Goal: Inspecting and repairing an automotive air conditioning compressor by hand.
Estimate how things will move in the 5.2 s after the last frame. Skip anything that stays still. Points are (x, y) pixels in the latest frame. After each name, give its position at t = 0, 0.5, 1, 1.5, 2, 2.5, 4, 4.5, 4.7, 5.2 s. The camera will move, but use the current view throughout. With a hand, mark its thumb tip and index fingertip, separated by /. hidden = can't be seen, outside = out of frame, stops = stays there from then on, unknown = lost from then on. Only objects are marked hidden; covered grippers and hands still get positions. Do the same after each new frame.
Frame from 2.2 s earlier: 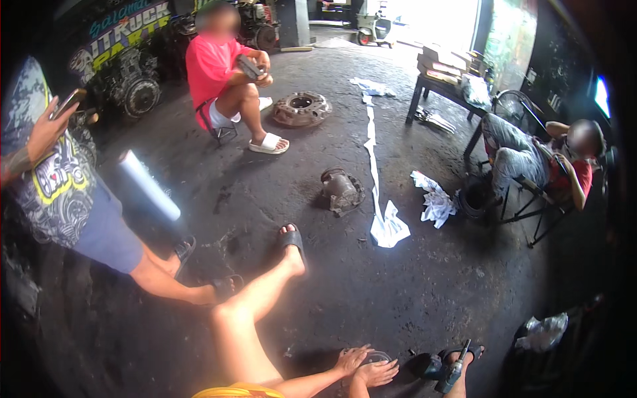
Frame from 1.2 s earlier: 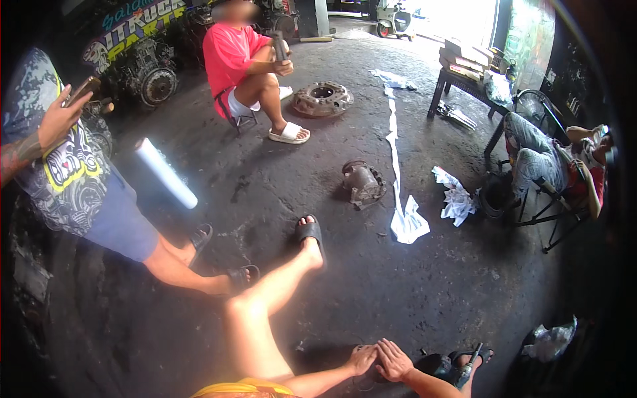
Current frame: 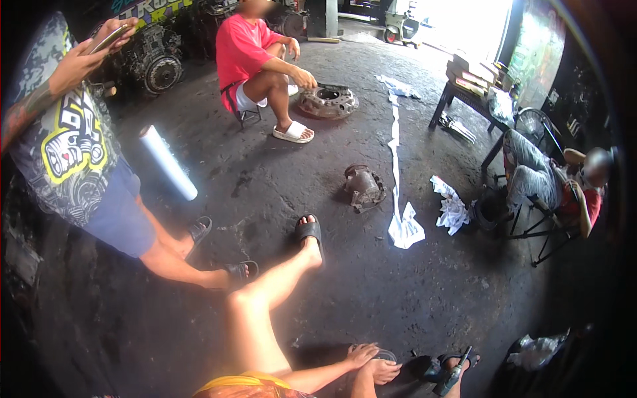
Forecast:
metal air conditioning compressor: (381, 360) (359, 369) (375, 361) (361, 370) (372, 364) (375, 359) (374, 358) (369, 359) (364, 357) (363, 361)
left hand: (377, 353)/(378, 347) (368, 351)/(372, 343) (370, 351)/(373, 346) (365, 355)/(369, 348) (368, 354)/(372, 351) (368, 351)/(370, 349) (368, 348)/(374, 345) (368, 353)/(365, 346) (344, 344)/(340, 340) (353, 342)/(350, 339)
right hand: (389, 352)/(399, 351) (367, 362)/(371, 345) (387, 363)/(396, 363) (365, 367)/(364, 350) (388, 363)/(396, 363) (385, 360)/(396, 359) (387, 362)/(400, 363) (374, 364)/(379, 346) (384, 356)/(398, 352) (375, 358)/(383, 342)

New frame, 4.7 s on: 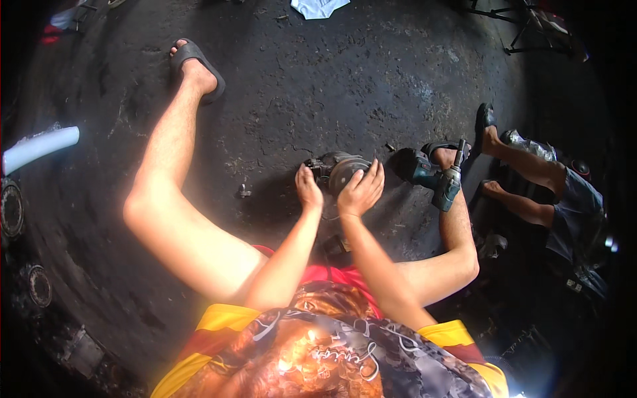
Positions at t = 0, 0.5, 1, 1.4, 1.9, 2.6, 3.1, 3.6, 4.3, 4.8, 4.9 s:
metal air conditioning compressor: (336, 176) (337, 183) (346, 179) (341, 179) (329, 196) (326, 177) (322, 180) (339, 187) (335, 187) stops
left hand: (305, 167)/(301, 162) (315, 161)/(311, 157) (330, 166)/(325, 157) (335, 155)/(331, 149) (317, 172)/(318, 169) (297, 141)/(298, 140) (311, 155)/(307, 150) (326, 182)/(319, 174) (323, 180)/(320, 188) (319, 177)/(317, 183) (318, 176)/(315, 182)
right hand: (360, 171)/(377, 161) (350, 177)/(351, 153) (339, 189)/(360, 162) (336, 183)/(352, 159) (330, 188)/(347, 162) (328, 183)/(349, 156) (337, 172)/(345, 154) (349, 167)/(357, 150) (346, 166)/(355, 149) (348, 164)/(357, 147) (342, 165)/(349, 148)

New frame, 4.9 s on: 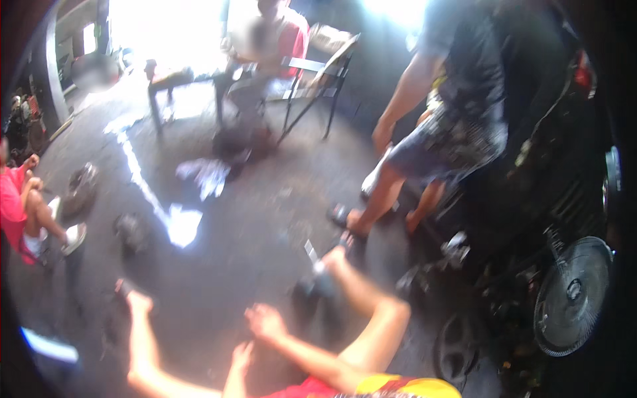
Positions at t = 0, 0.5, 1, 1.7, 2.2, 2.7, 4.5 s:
metal air conditioning compressor: (260, 341) (262, 343) (251, 345) (254, 316) (250, 303) (248, 292) (250, 290)
left hand: (250, 344)/(252, 348) (254, 343)/(250, 340) (230, 341)/(230, 344) (253, 317)/(240, 317) (249, 307)/(227, 294) (250, 311)/(227, 295) (233, 303)/(228, 304)

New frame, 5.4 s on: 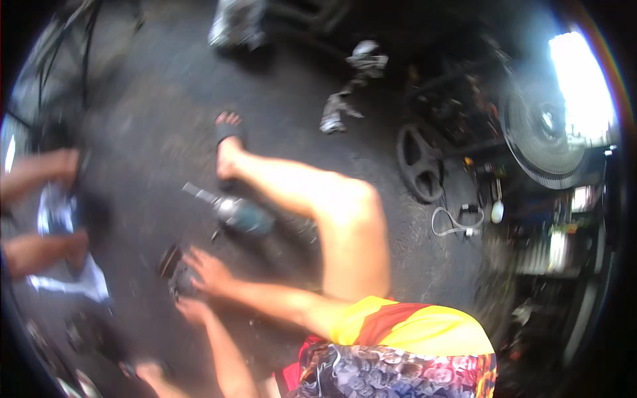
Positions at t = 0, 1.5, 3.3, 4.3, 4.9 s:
metal air conditioning compressor: (184, 277) (195, 286) stops
dark bottle with red cap: hidden (482, 167) (482, 167) (506, 181) (516, 233)
left hand: (178, 298)/(174, 300) (115, 181)/(115, 168) (444, 235)/(438, 232) (497, 288)/(493, 293) (484, 321)/(483, 319)
right hand: (194, 281)/(185, 255) (366, 285)/(357, 278) (487, 198)/(486, 199) (508, 183)/(507, 175) (516, 224)/(520, 212)

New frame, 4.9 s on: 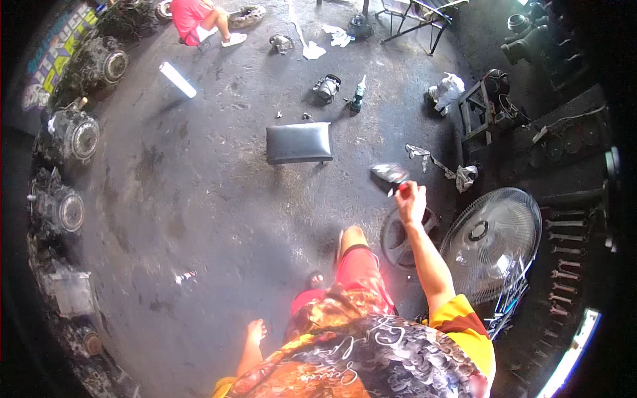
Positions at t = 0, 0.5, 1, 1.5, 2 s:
dark bottle with red cap: (391, 178) (390, 142) (355, 93) (321, 55) (309, 91)
left hand: (259, 320)/(261, 322) (272, 271)/(269, 274) (268, 170)/(271, 178) (231, 113)/(234, 116) (293, 67)/(298, 58)
right hand: (398, 193)/(407, 186) (398, 145)/(408, 140) (384, 81)/(390, 74) (334, 50)/(339, 44) (313, 101)/(313, 90)

